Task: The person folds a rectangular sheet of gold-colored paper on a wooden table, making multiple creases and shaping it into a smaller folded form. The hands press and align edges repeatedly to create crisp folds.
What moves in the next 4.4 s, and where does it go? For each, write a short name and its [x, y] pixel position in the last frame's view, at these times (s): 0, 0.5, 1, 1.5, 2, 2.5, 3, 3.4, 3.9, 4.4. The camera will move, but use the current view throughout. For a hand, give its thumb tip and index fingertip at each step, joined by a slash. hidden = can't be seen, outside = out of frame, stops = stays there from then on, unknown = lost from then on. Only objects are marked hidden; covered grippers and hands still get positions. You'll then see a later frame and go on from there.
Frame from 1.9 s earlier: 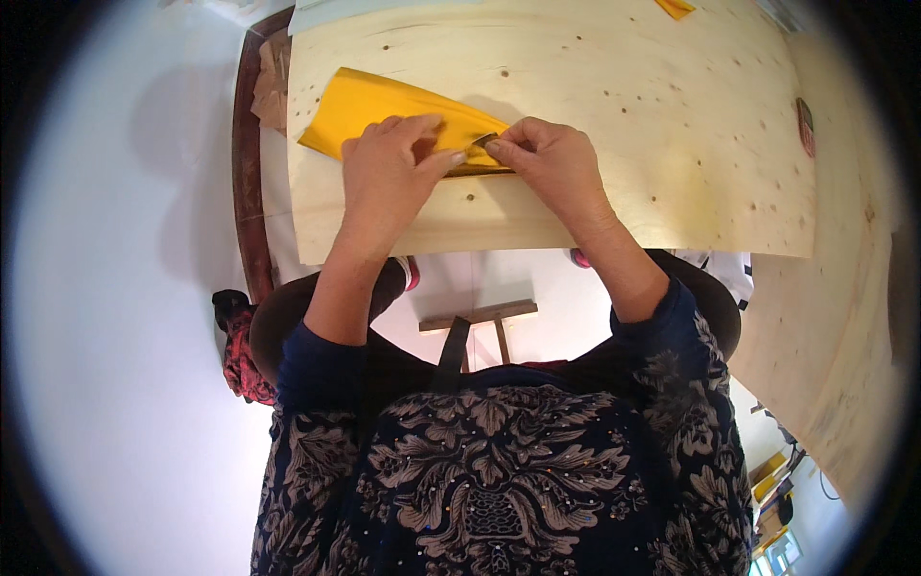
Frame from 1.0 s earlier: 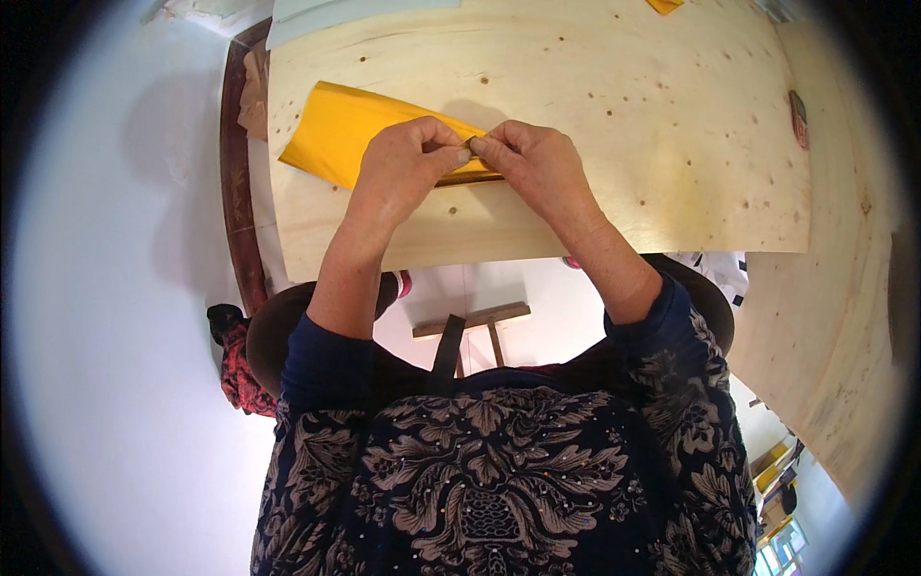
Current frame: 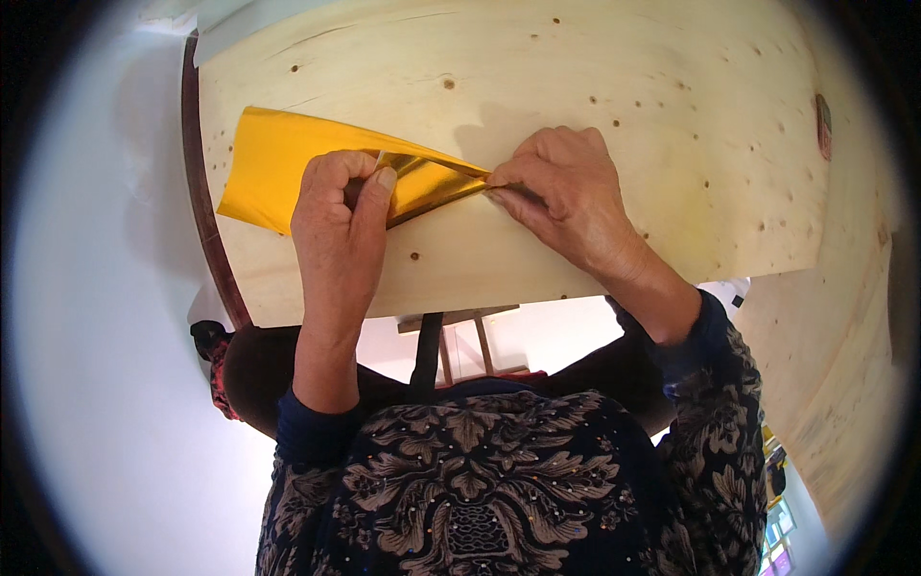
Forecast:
left hand: [384, 174]/[376, 176] [381, 172]/[373, 174] [376, 177]/[367, 176] [375, 176]/[366, 176] [381, 173]/[369, 173] [383, 171]/[373, 169] [379, 157]/[368, 163] [376, 154]/[365, 160] [381, 154]/[356, 151] [377, 155]/[355, 151]
right hand: [497, 196]/[501, 185] [521, 228]/[479, 196] [520, 228]/[477, 184] [517, 224]/[479, 181] [523, 225]/[483, 182] [514, 220]/[487, 183] [504, 217]/[481, 180] stops

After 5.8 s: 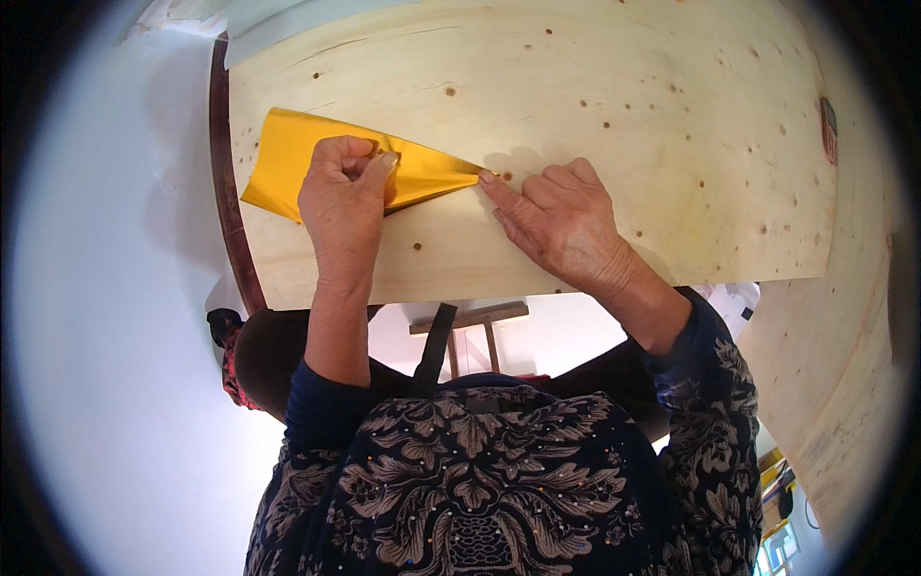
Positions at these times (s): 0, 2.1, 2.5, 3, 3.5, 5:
large gold foil paper sheet: [360, 158] [345, 160] [339, 162] [341, 163] [345, 163] [354, 159]
left hand: [386, 156]/[367, 150] [330, 176]/[321, 156] [479, 268]/[424, 200] [458, 261]/[408, 199] [457, 263]/[406, 202] [470, 232]/[430, 166]
right hand: [511, 216]/[490, 179] [416, 186]/[408, 132] [426, 178]/[414, 132] [419, 182]/[410, 130] [422, 189]/[413, 126] [448, 247]/[445, 164]

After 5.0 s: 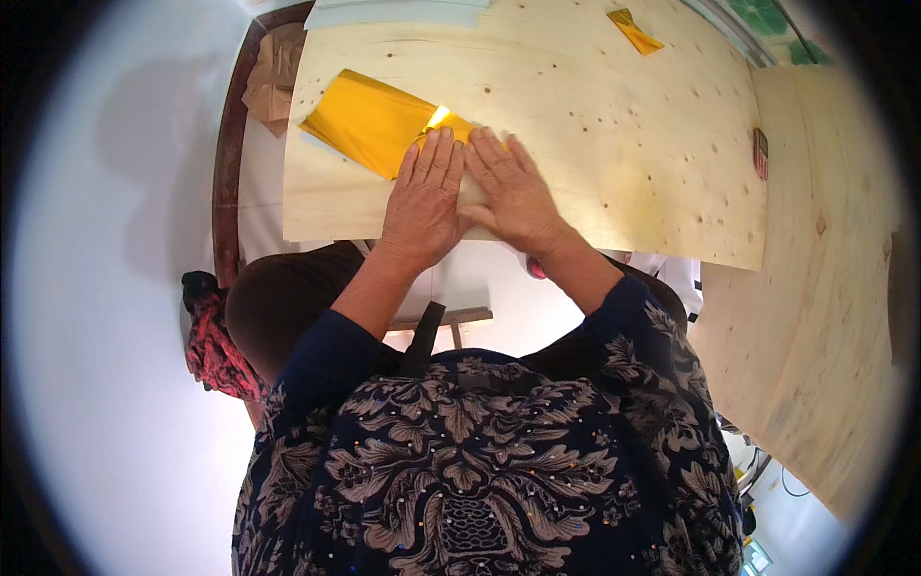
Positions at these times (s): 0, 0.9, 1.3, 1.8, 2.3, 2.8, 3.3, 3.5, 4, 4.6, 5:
large gold foil paper sheet: [397, 127] [388, 126] [389, 127] [411, 170] [423, 169] [410, 156] [419, 161] [417, 161] [422, 173] [394, 214] [431, 185]
left hand: [475, 202]/[456, 143] [468, 221]/[437, 163] [454, 228]/[419, 169] [405, 258]/[405, 253] [427, 221]/[425, 223] [446, 251]/[447, 204] [445, 268]/[445, 209] [451, 265]/[449, 208] [423, 236]/[436, 217] [375, 229]/[385, 224] [381, 169]/[381, 162]
right hand: [457, 210]/[468, 144] [433, 154]/[428, 113] [429, 162]/[427, 116] [428, 246]/[452, 172] [440, 242]/[467, 166] [439, 232]/[450, 152] [464, 253]/[481, 200] [491, 253]/[505, 200] [491, 238]/[483, 225] [440, 294]/[469, 245] [521, 202]/[514, 165]

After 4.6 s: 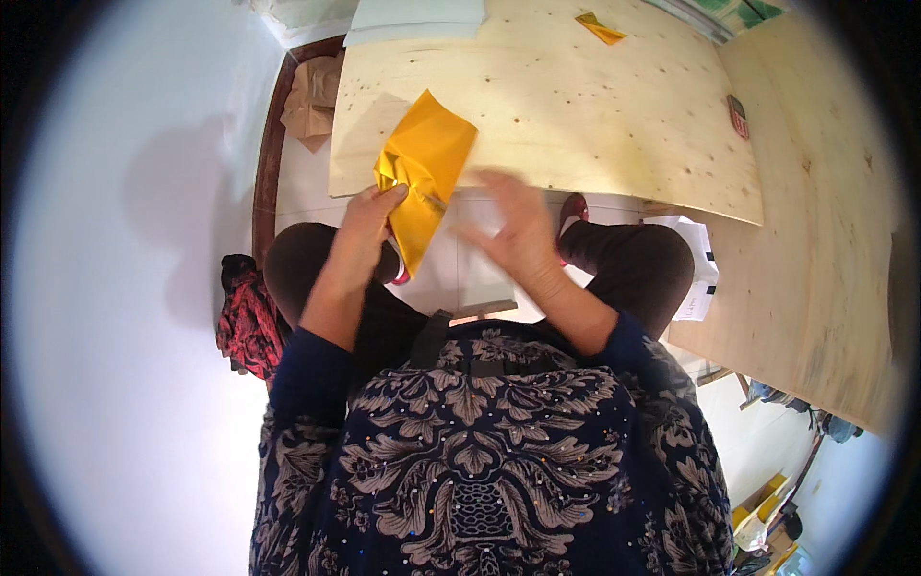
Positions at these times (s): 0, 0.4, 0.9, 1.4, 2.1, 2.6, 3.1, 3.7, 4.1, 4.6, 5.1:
large gold foil paper sheet: [420, 173] [449, 141] [433, 125] [430, 126] [433, 127] [433, 119] [430, 110] [436, 102] [439, 115] [450, 119] [448, 126]
left hand: [404, 183]/[413, 184] [410, 131]/[409, 133] [398, 113]/[386, 112] [397, 114]/[387, 104] [397, 118]/[389, 113] [392, 114]/[384, 108] [381, 108]/[372, 104] [388, 106]/[380, 106] [394, 92]/[388, 77] [484, 93]/[478, 91] [478, 94]/[474, 96]
right hand: [460, 219]/[481, 175] [517, 139]/[512, 126] [489, 119]/[492, 122] [490, 114]/[502, 113] [483, 112]/[494, 114] [495, 99]/[495, 109] [486, 106]/[515, 87] [488, 95]/[493, 99] [487, 105]/[491, 114] stops

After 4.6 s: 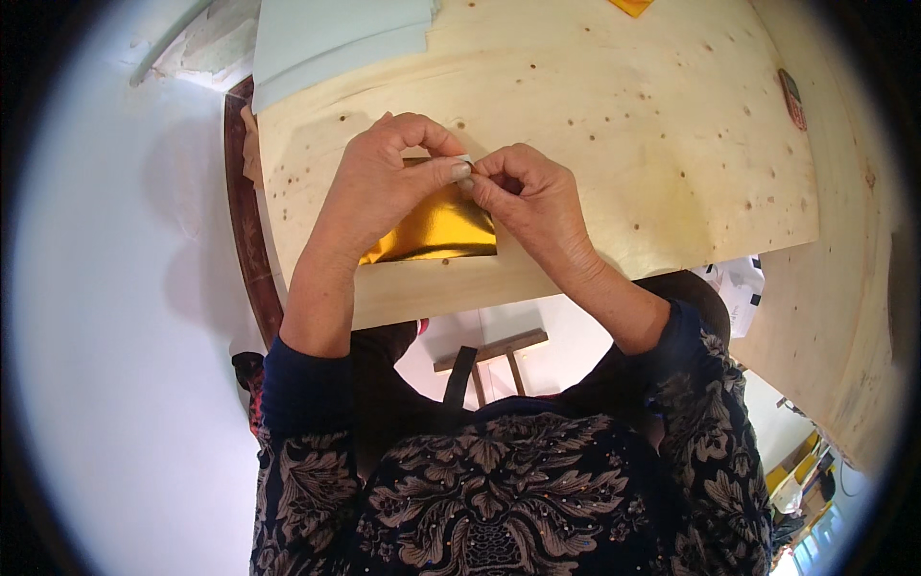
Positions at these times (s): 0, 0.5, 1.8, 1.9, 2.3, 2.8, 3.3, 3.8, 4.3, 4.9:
large gold foil paper sheet: [417, 222] [417, 228] [417, 230] [416, 231] [419, 239] [418, 243] [419, 241] [421, 229] [418, 227] [419, 222]
left hand: [459, 168]/[449, 159] [451, 163]/[446, 161] [443, 165]/[428, 149] [445, 183]/[437, 169] [449, 184]/[442, 178] [450, 186]/[445, 180] [453, 186]/[448, 179] [417, 187]/[407, 176] [412, 183]/[404, 184] [416, 174]/[400, 169]
right hand: [465, 184]/[478, 184] [463, 185]/[475, 185] [476, 175]/[482, 182] [478, 176]/[485, 180] [475, 178]/[483, 177] [475, 178]/[481, 173] [477, 178]/[481, 177] [494, 163]/[495, 170] [499, 159]/[502, 166] [497, 170]/[509, 175]

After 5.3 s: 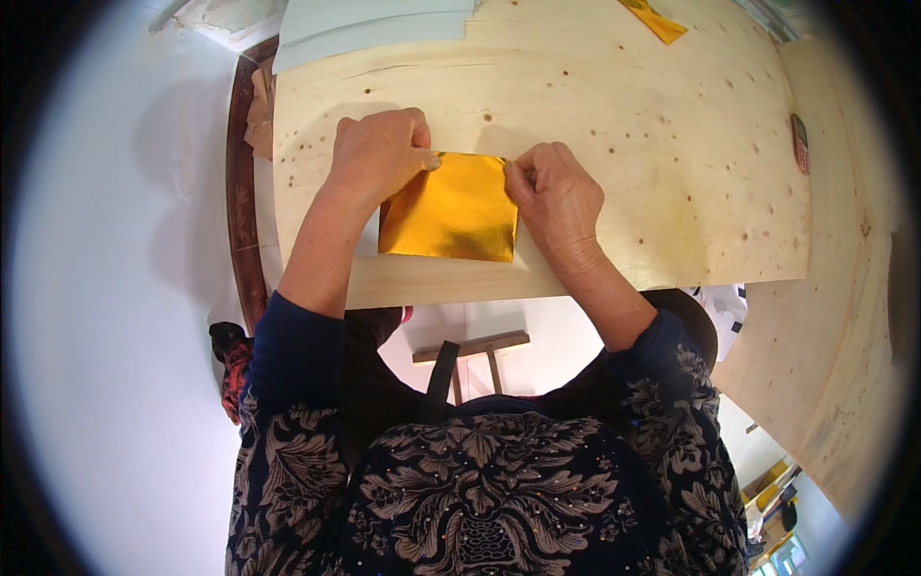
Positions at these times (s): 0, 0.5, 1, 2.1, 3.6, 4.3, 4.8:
large gold foil paper sheet: [429, 207] [428, 204] [427, 204] [415, 195] [414, 199] [415, 210] [413, 220]
left hand: [429, 161]/[414, 150] [425, 154]/[410, 149] [420, 154]/[400, 144] [474, 278]/[498, 225] [484, 313]/[497, 247] [504, 280]/[508, 208] [469, 320]/[493, 253]
right hand: [515, 167]/[528, 172] [514, 167]/[528, 173] [510, 165]/[519, 163] [506, 161]/[516, 160] [499, 154]/[508, 155] [499, 154]/[507, 153] [499, 179]/[510, 179]

